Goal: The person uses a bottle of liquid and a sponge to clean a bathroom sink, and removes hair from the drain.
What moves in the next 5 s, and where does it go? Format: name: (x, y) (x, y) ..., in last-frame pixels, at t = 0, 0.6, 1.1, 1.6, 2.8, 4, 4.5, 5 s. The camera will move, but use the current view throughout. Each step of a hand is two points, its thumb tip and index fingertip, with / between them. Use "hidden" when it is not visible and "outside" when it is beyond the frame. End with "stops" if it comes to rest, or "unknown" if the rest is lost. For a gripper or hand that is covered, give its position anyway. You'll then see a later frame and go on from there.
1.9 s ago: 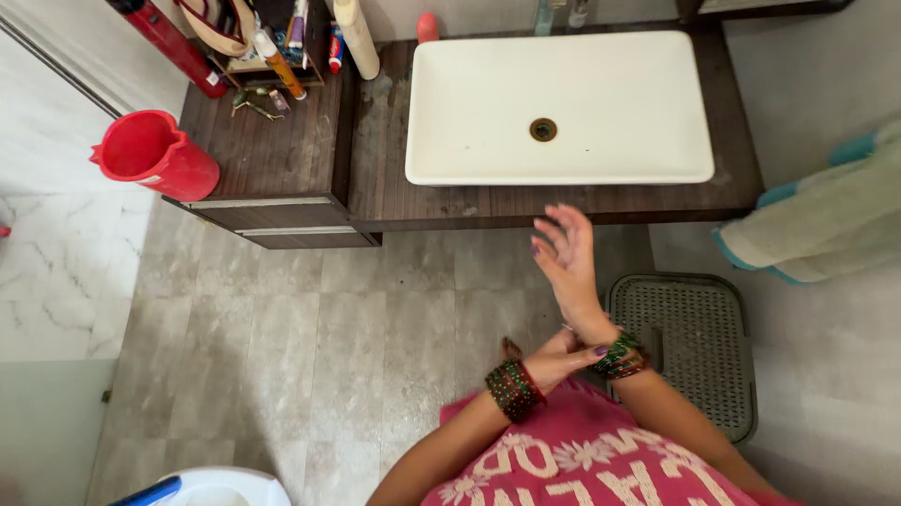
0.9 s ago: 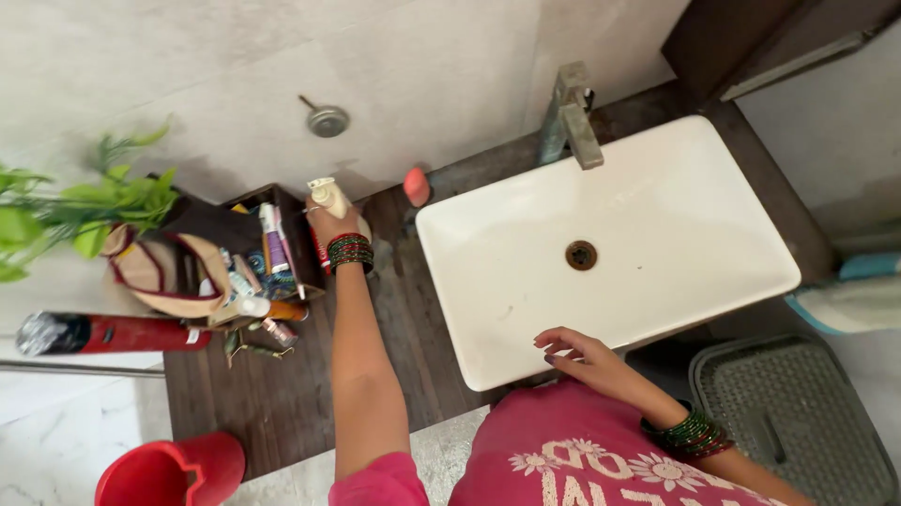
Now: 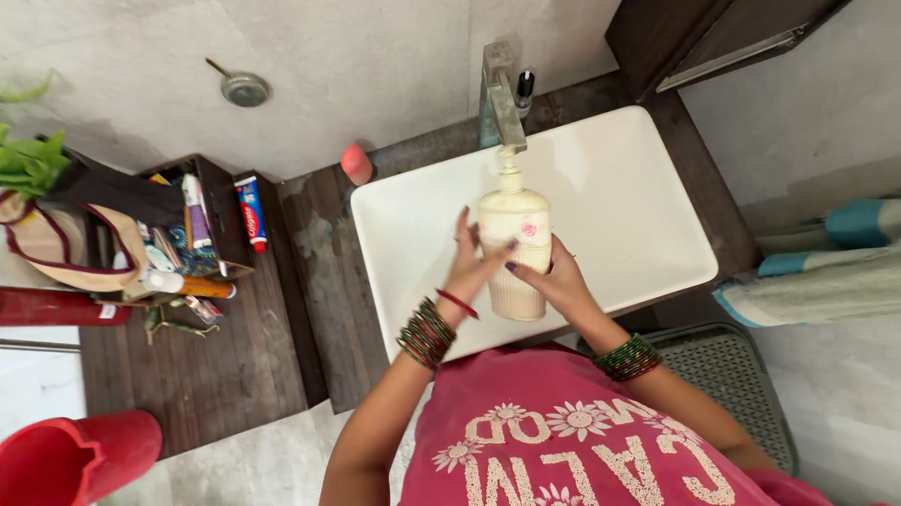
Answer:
cream pump bottle: (515, 247) (540, 291) (519, 302) (517, 303) (521, 302) (527, 306) (575, 281) (669, 298)
left hand: (508, 244)/(473, 209) (531, 291)/(566, 274) (529, 317)/(541, 280) (522, 315)/(538, 280) (526, 318)/(541, 286) (527, 322)/(546, 291) (595, 329)/(571, 272) (668, 336)/(659, 293)
right hand: (512, 274)/(515, 239) (536, 217)/(535, 173) (502, 222)/(493, 206) (495, 228)/(486, 205) (494, 235)/(487, 206) (508, 236)/(500, 207) (579, 207)/(576, 178) (720, 220)/(724, 205)

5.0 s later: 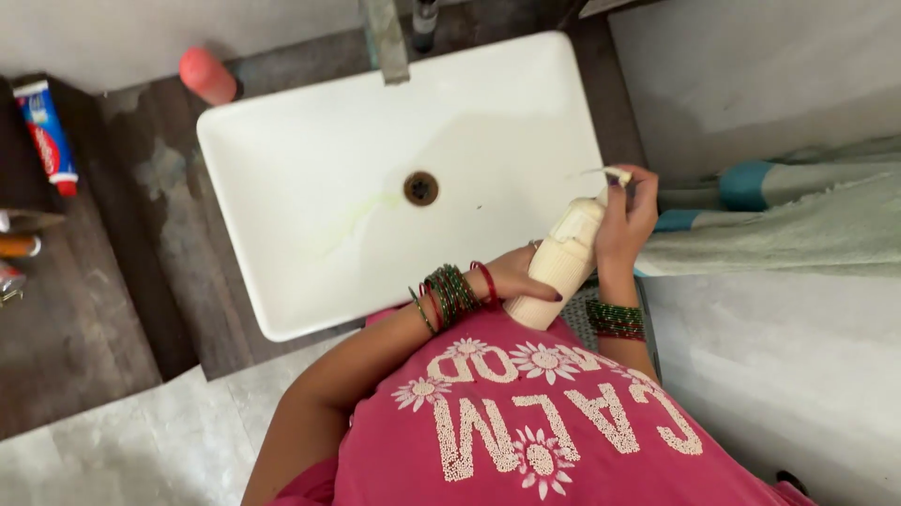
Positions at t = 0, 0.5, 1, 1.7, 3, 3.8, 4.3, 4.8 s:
cream pump bottle: (562, 257) (559, 237) (560, 234) (644, 144) (647, 133) stops
left hand: (556, 296)/(556, 249) (561, 279)/(559, 235) (565, 273)/(559, 233) (588, 194)/(577, 128) (411, 239)/(410, 218) (404, 237)/(402, 216) stops
right hand: (619, 179)/(625, 162) (595, 155)/(599, 142) (589, 148)/(591, 135) (626, 173)/(663, 131) (427, 189)/(425, 179) (438, 173)/(441, 171) (429, 184)/(426, 179) (426, 179)/(429, 180)

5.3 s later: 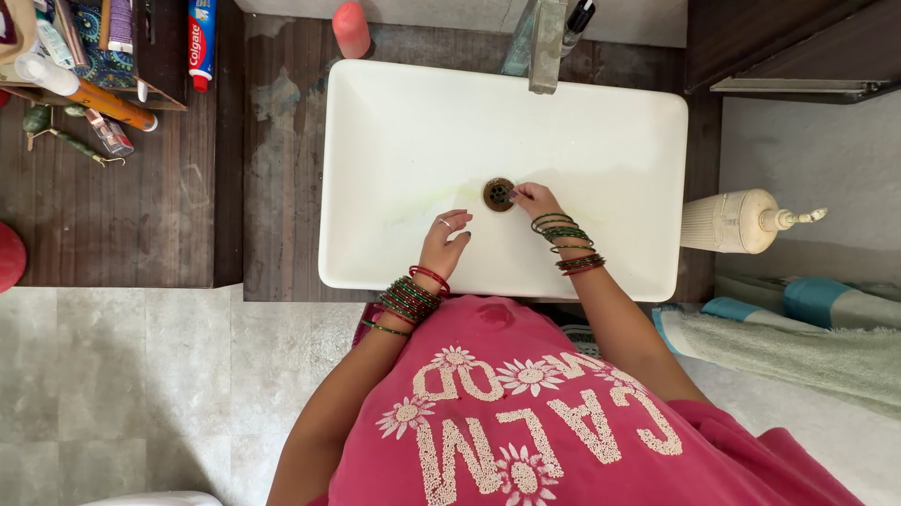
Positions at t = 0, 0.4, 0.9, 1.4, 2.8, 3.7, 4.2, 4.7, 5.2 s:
right hand: (512, 194)/(512, 195) (519, 183)/(518, 179) (502, 197)/(502, 193) (517, 186)/(519, 183) (507, 190)/(510, 192) (506, 196)/(505, 190) (506, 194)/(506, 196) (515, 186)/(516, 185) (521, 235)/(521, 230)

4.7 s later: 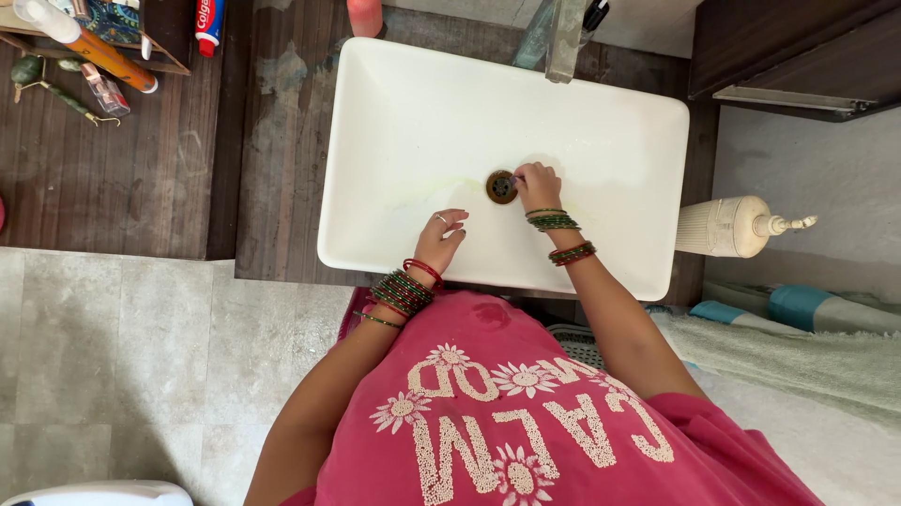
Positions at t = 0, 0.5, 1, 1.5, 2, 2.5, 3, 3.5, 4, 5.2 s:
clump of dark hair: hidden hidden (511, 211) (513, 211) (512, 210) (514, 207) (509, 210) (523, 214) (541, 240) (524, 233)
right hand: (516, 180)/(517, 179) (520, 229)/(520, 224) (508, 199)/(509, 192) (506, 202)/(506, 196) (508, 192)/(511, 191) (518, 194)/(521, 191) (511, 208)/(515, 207) (530, 211)/(533, 213) (546, 234)/(546, 235) (506, 190)/(503, 193)

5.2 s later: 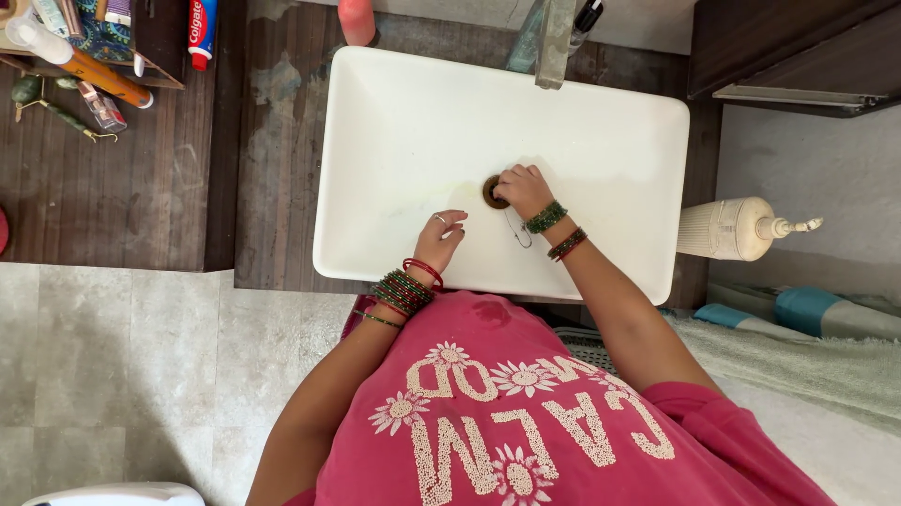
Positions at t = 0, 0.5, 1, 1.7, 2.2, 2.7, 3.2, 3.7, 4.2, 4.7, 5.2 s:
right hand: (504, 194)/(501, 197) (526, 232)/(525, 233) (511, 192)/(513, 196) (510, 190)/(514, 197) (513, 199)/(515, 198) (506, 194)/(505, 193) (508, 186)/(508, 190) (522, 237)/(521, 234) (515, 188)/(516, 195) (512, 191)/(512, 197) (527, 249)/(525, 248)

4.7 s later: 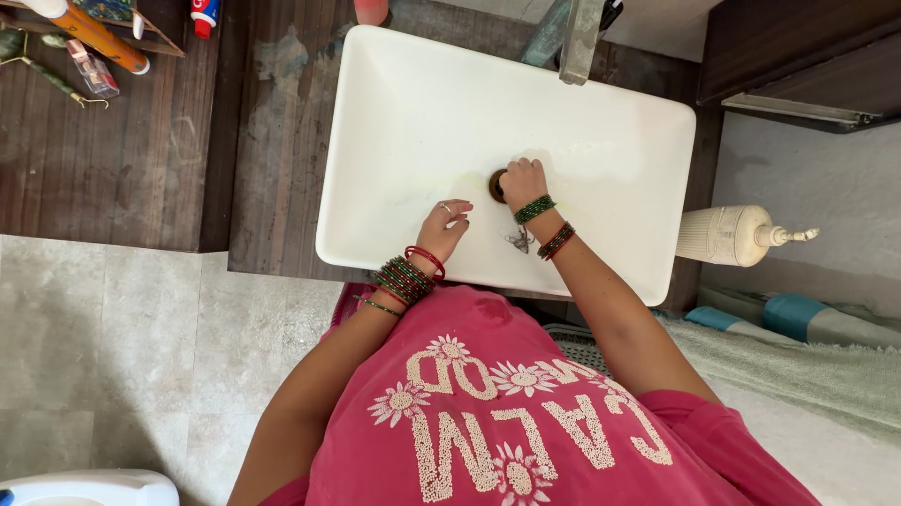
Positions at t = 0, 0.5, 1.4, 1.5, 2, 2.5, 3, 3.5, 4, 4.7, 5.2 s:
clump of dark hair: (521, 240) (519, 236) (554, 184) (561, 174) (480, 212) (96, 488) outside outside outside outside hidden
left hand: (465, 221)/(471, 208) (470, 224)/(477, 212) (471, 247)/(475, 229) (469, 251)/(473, 232) (376, 330)/(373, 309) outside outside outside outside (346, 360)/(353, 337) (489, 295)/(495, 260)
right hand: (516, 186)/(516, 193) (530, 245)/(528, 245) (572, 188)/(568, 180) (579, 182)/(579, 171) (470, 266)/(466, 256) outside outside outside outside (464, 297)/(454, 296) (531, 206)/(529, 190)

